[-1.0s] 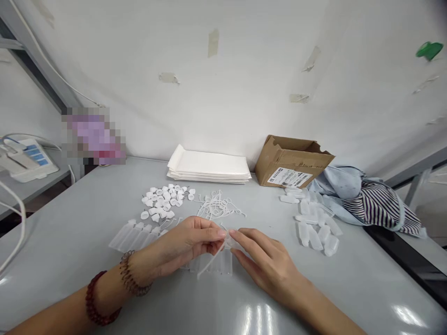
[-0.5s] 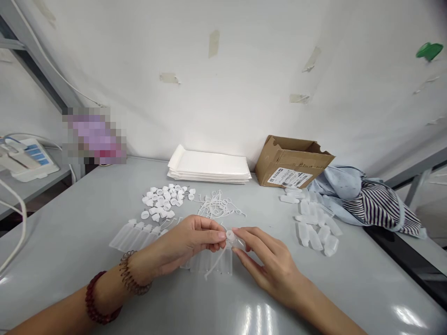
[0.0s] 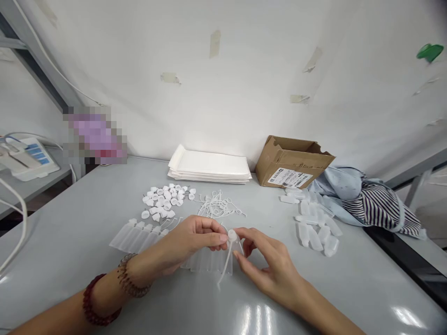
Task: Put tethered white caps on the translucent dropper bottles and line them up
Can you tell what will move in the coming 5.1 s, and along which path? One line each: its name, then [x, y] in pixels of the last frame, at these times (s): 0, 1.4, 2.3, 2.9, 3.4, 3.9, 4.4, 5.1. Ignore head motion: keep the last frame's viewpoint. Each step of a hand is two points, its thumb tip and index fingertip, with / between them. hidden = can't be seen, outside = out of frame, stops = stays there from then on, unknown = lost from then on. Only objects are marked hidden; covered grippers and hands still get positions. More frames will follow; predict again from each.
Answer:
translucent dropper bottle: [237, 246] [237, 253] [240, 264] [235, 260] [235, 261] stops
white cap with tether: [232, 236] [236, 236] [242, 248] [239, 245] stops
left hand: [229, 238]/[227, 246] [233, 265]/[243, 233] [236, 282]/[248, 255] [234, 276]/[243, 247] [234, 275]/[241, 249] [235, 276]/[242, 249] [238, 280]/[245, 250] [208, 219]/[206, 229]
right hand: [239, 253]/[232, 233] [240, 242]/[238, 229] [258, 236]/[259, 244] [258, 236]/[256, 243] [258, 238]/[257, 244] [257, 238]/[256, 244] [256, 240]/[253, 246] [290, 207]/[286, 210]

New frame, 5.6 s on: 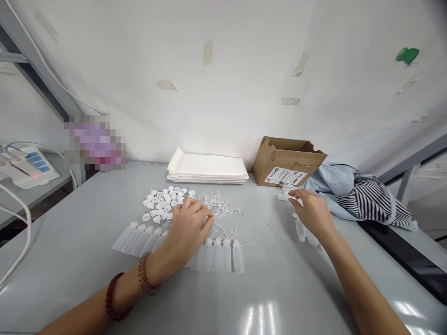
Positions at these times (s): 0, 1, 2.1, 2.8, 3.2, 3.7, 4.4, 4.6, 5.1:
translucent dropper bottle: [286, 197] [276, 198] [243, 215] [240, 220] [239, 224] [239, 226] [238, 234] [236, 235] [241, 241]
white cap with tether: hidden [218, 219] [224, 219] [230, 218] [231, 221] [233, 221] [233, 220] [231, 224] [233, 226]
left hand: [210, 215]/[213, 222] [213, 219]/[217, 225] [218, 222]/[222, 227] [223, 228]/[228, 235] [226, 232]/[233, 237] [230, 237]/[238, 234] [235, 252]/[234, 216] [235, 245]/[235, 221] [233, 246]/[239, 224]
right hand: [293, 198]/[286, 197] [279, 200]/[269, 193] [247, 221]/[253, 221] [242, 226]/[249, 228] [240, 230]/[246, 231] [240, 233]/[229, 216] [241, 229]/[229, 227] [241, 232]/[231, 229] [248, 221]/[242, 217]

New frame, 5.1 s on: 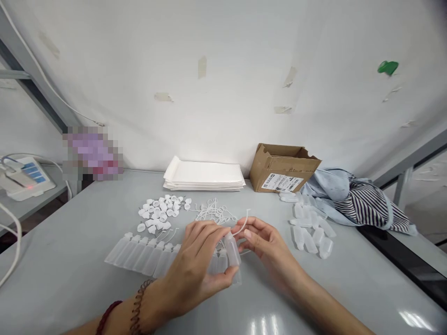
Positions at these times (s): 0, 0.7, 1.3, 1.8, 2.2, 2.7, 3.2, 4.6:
translucent dropper bottle: [233, 252] [241, 266] [243, 267] [243, 269] stops
white cap with tether: [228, 235] [239, 249] [243, 250] [243, 252] stops
left hand: [229, 256]/[234, 234] [236, 279]/[244, 250] [242, 278]/[245, 255] [242, 283]/[243, 256] [241, 284]/[243, 255] [244, 287]/[243, 257] [246, 292]/[244, 258] [185, 210]/[189, 204]
right hand: [243, 230]/[238, 226] [253, 231]/[256, 229] [260, 240]/[259, 241] [261, 243]/[259, 245] [261, 244]/[257, 246] [258, 244]/[254, 246] [254, 245]/[251, 244] [283, 203]/[281, 204]

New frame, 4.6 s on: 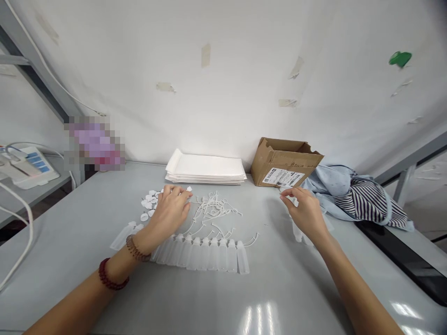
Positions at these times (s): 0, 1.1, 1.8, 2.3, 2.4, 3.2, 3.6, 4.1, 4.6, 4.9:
translucent dropper bottle: [287, 192] [287, 192] [288, 192] [287, 191] [287, 192] [259, 204] [245, 214] [240, 218] [241, 224] [243, 225]
white cap with tether: hidden [196, 195] [200, 203] [203, 204] [203, 204] [208, 208] [211, 211] [217, 218] [225, 231] [234, 219]
left hand: [186, 202]/[191, 196] [192, 195]/[193, 199] [197, 200]/[197, 205] [201, 203]/[199, 207] [200, 203]/[199, 207] [205, 208]/[204, 214] [208, 210]/[208, 215] [214, 217]/[214, 223] [222, 230]/[222, 235] [217, 217]/[223, 230]
right hand: [283, 197]/[281, 198] [286, 198]/[284, 197] [291, 199]/[287, 192] [295, 204]/[284, 193] [296, 204]/[284, 193] [261, 209]/[254, 199] [252, 219]/[243, 210] [247, 225]/[238, 212] [244, 229]/[233, 214] [244, 229]/[234, 214]

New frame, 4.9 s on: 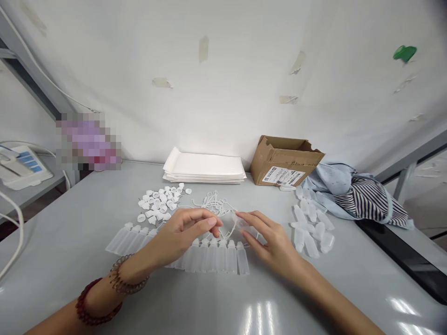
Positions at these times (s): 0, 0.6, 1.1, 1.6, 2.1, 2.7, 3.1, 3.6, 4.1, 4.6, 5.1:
translucent dropper bottle: [243, 225] [236, 241] [233, 247] [242, 241] [257, 255] [253, 256] stops
white cap with tether: [234, 219] [232, 225] [231, 230] [239, 225] [256, 238] [250, 240] stops
left hand: [216, 218]/[222, 231] [231, 259]/[239, 224] [229, 252]/[237, 231] [238, 249]/[245, 227] [253, 269]/[261, 246] [251, 268]/[254, 249] [249, 268]/[252, 247] [263, 286]/[250, 233] [244, 285]/[239, 237] [234, 274]/[227, 233] [212, 205]/[210, 211]
right hand: [245, 229]/[234, 214] [239, 241]/[229, 230] [240, 245]/[232, 233] [245, 235]/[241, 228] [273, 247]/[266, 236] [262, 258]/[257, 246] [256, 269]/[252, 245] [257, 270]/[252, 243] [258, 269]/[250, 241] [256, 269]/[247, 233] [292, 193]/[283, 188]

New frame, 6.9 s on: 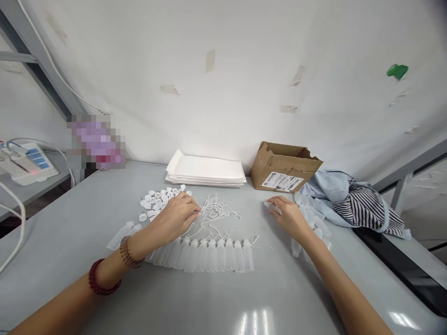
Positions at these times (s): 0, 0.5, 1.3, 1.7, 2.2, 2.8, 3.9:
translucent dropper bottle: [272, 207] [274, 208] [244, 228] [237, 238] [237, 242] [236, 240] [241, 242]
white cap with tether: [200, 210] [198, 193] [219, 224] [227, 238] [227, 239] [229, 238] [237, 232]
left hand: [199, 213]/[201, 217] [198, 192]/[200, 194] [221, 223]/[221, 228] [228, 235]/[229, 236] [229, 236]/[229, 240] [229, 234]/[231, 237] [229, 245]/[237, 234]
right hand: [272, 209]/[266, 203] [274, 210]/[267, 204] [247, 232]/[239, 222] [242, 245]/[231, 232] [244, 245]/[227, 235] [242, 246]/[229, 233] [240, 243]/[234, 238]

